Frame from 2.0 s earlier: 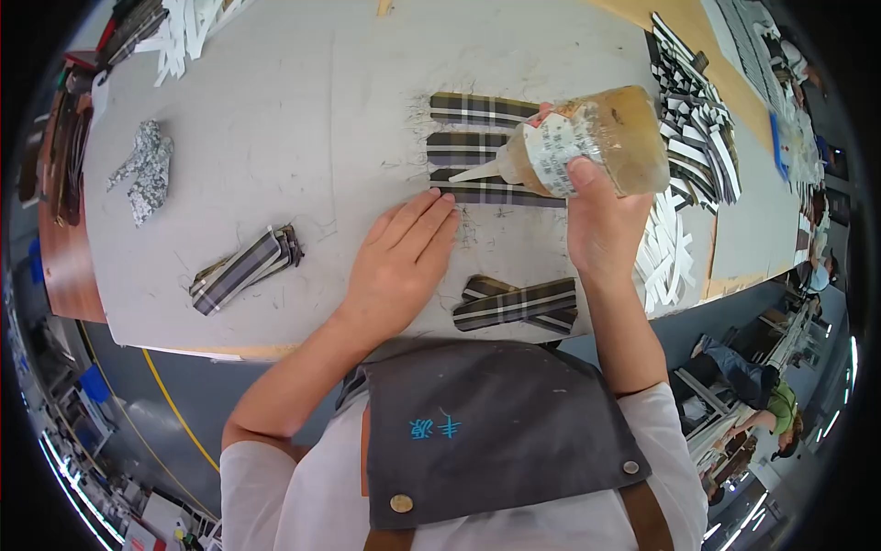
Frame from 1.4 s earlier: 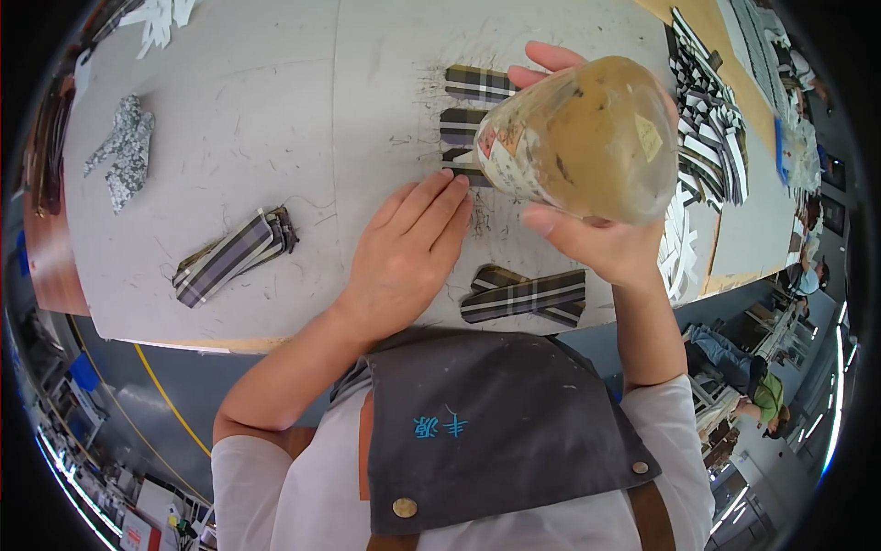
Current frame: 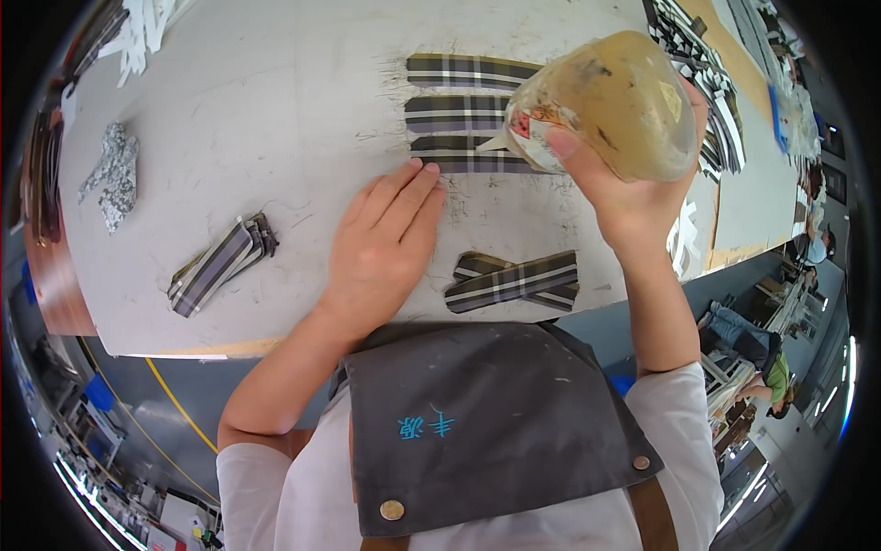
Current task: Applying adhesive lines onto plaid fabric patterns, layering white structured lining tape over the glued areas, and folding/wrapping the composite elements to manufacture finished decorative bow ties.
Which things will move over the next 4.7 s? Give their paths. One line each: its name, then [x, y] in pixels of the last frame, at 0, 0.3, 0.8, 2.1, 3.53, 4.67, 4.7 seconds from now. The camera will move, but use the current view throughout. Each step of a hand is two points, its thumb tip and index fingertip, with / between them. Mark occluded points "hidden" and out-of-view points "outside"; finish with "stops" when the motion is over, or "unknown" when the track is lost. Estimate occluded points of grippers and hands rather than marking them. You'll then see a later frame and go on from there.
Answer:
glue squeeze bottle: [600, 110] [660, 134] [571, 113] [528, 33] [626, 80] outside [578, 4]
left hand: [420, 214]/[436, 189] [417, 213]/[429, 188] [419, 222]/[432, 192] [385, 168]/[403, 135] [376, 171]/[401, 141] [386, 125]/[406, 93] [385, 125]/[405, 94]
right hand: [538, 137]/[640, 60] [600, 150]/[692, 105] [487, 170]/[606, 53] [469, 80]/outside [562, 109]/[649, 46] [512, 35]/outside [525, 36]/outside

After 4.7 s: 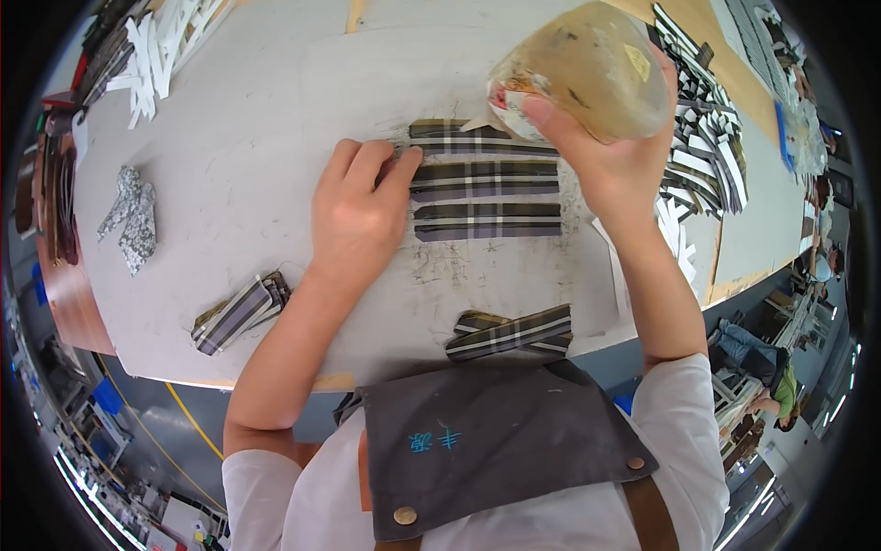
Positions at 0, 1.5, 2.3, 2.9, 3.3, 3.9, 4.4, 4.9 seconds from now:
glue squeeze bottle: [580, 76] [706, 151] [726, 242] stops
white lining tape strip: hidden [619, 251] [608, 236] [542, 293] [488, 236] [488, 220] [479, 223] [486, 222]
left hand: [392, 182]/[411, 152] [384, 181]/[402, 159] [359, 173]/[387, 141] [509, 293]/[508, 290] [419, 237]/[409, 243] [413, 229]/[398, 237] unknown
right hand: [525, 104]/[604, 35] [701, 151]/[716, 124] [598, 228]/[607, 212] [543, 296]/[543, 278] [545, 236]/[546, 226] [547, 219]/[551, 206] [544, 221]/[551, 204] [626, 191]/[636, 179]

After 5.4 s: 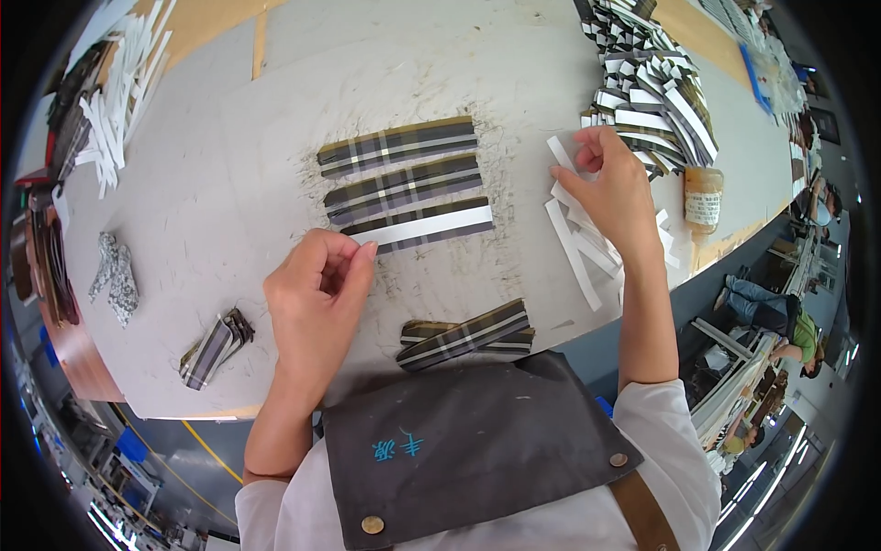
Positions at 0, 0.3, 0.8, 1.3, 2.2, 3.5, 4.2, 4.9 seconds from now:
white lining tape strip: [564, 161] [552, 168] [416, 216] [397, 189] stops
white lining tape strip: hidden hidden hidden hidden [582, 198] [405, 154] [399, 150] [382, 151]
left hand: [365, 247]/[352, 260] [396, 258]/[381, 264] [353, 237]/[351, 237] [340, 212]/[328, 226] [326, 220]/[315, 234] [330, 169]/[320, 182] [325, 170]/[314, 183] [334, 217]/[297, 159]
right hand: [563, 171]/[575, 158] [561, 175]/[570, 168] [501, 207]/[498, 203] [484, 176]/[497, 178] [579, 185]/[590, 159] [481, 143]/[494, 149] [480, 139]/[494, 140] [422, 183]/[415, 120]

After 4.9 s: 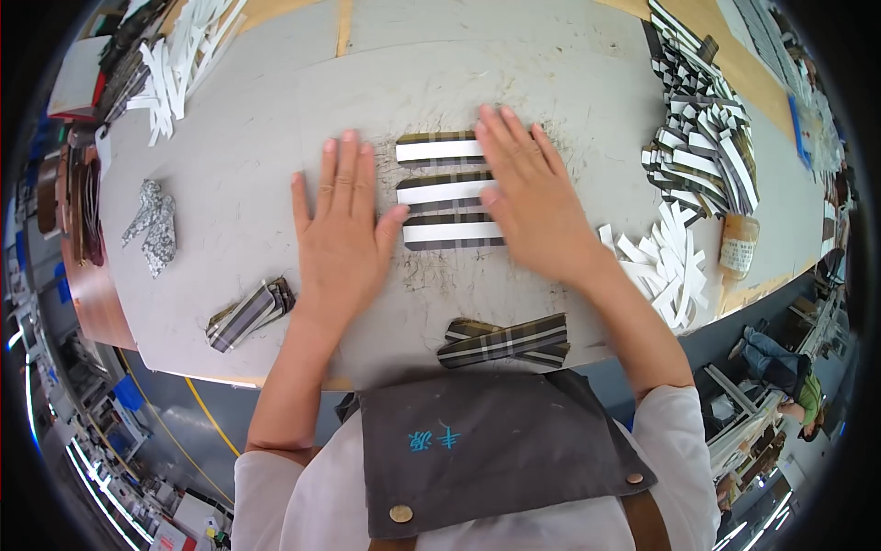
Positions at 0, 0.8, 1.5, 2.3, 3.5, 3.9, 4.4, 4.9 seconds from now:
plaid fabric strip: [468, 231] [468, 231] [468, 231] [468, 231] [458, 233] [510, 200] [566, 248] [573, 253]
white lining tape strip: [468, 231] [468, 231] [468, 231] [468, 231] [458, 234] [510, 199] hidden hidden
left hand: [393, 206]/[366, 144] [368, 201]/[335, 133] [426, 180]/[410, 123] [275, 193]/[262, 144] [404, 213]/[397, 207] [407, 191]/[405, 186] [388, 185]/[380, 174] [398, 190]/[390, 193]
right hand: [485, 188]/[487, 127] [560, 216]/[570, 146] [483, 178]/[490, 120] [351, 230]/[340, 158] [464, 243]/[455, 201] [490, 221]/[482, 172] [612, 176]/[490, 163] [620, 181]/[492, 168]

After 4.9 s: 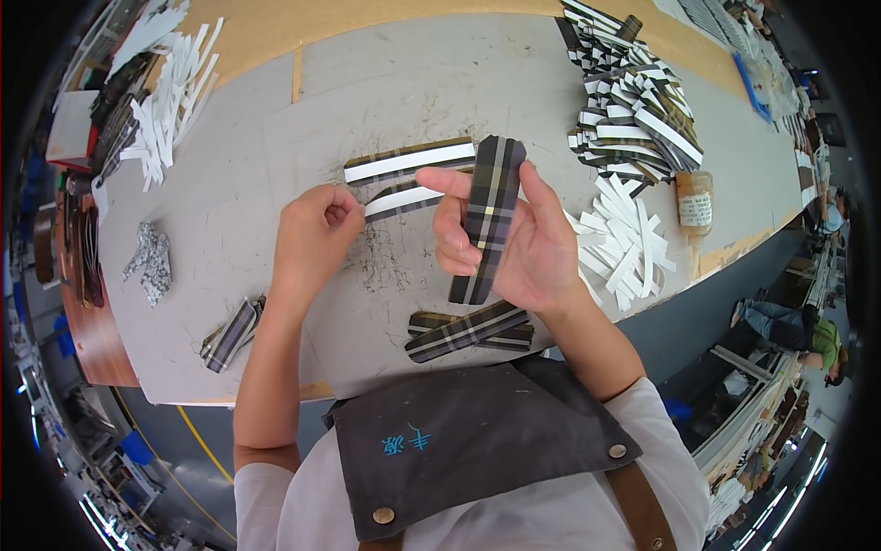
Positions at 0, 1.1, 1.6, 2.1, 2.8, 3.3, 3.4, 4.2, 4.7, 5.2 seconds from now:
plaid fabric strip: [487, 220] [496, 205] [502, 199] [500, 204] [498, 208] [495, 210] [494, 211] [434, 227] [456, 240] [456, 243]
left hand: [356, 210]/[350, 214] [360, 210]/[354, 205] [360, 210]/[353, 203] [359, 211]/[352, 204] [360, 212]/[353, 205] [360, 215]/[352, 205] [355, 216]/[348, 202] [368, 271]/[359, 266] [420, 315]/[416, 308] [420, 321]/[416, 313]
right hand: [530, 156]/[415, 170] [538, 141]/[434, 139] [545, 138]/[456, 124] [548, 139]/[436, 137] [550, 143]/[426, 147] [549, 145]/[421, 155] [545, 145]/[414, 161] [503, 169]/[493, 174] [510, 147]/[477, 170] [494, 161]/[472, 173]

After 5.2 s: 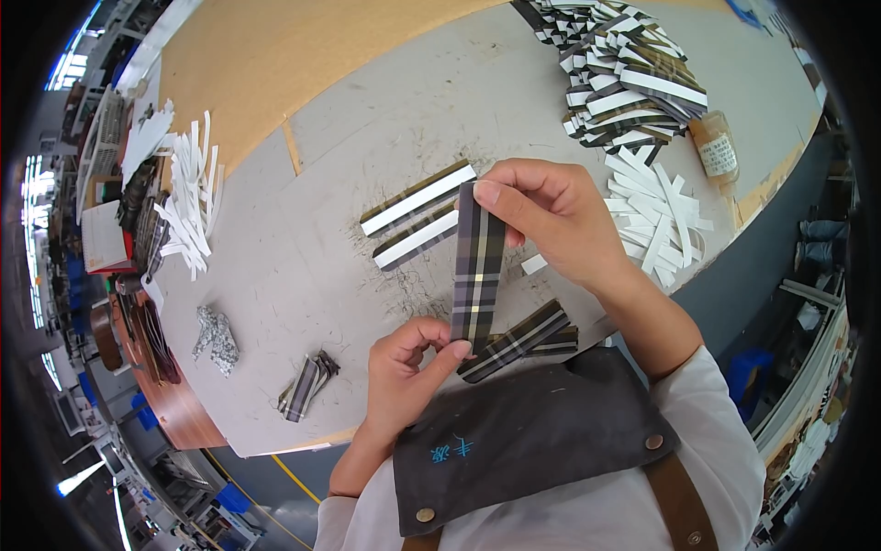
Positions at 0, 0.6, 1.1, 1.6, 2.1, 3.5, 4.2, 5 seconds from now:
plaid fabric strip: [478, 267] [479, 267] [482, 271] [485, 275] [491, 274] [437, 284] [443, 286] [448, 265]
white lining tape strip: hidden hidden hidden hidden hidden [437, 284] [443, 286] [448, 265]
left hand: [461, 347]/[456, 340] [464, 347]/[459, 340] [465, 348]/[457, 343] [464, 350]/[457, 344] [470, 355]/[463, 347] [350, 328]/[352, 335] [348, 327]/[354, 333] [405, 301]/[405, 289]
right hand: [478, 189]/[465, 204] [498, 163]/[470, 210] [504, 156]/[463, 205] [515, 153]/[468, 207] [498, 187]/[478, 203] [530, 252]/[522, 246] [537, 251]/[540, 246] [508, 245]/[484, 230]

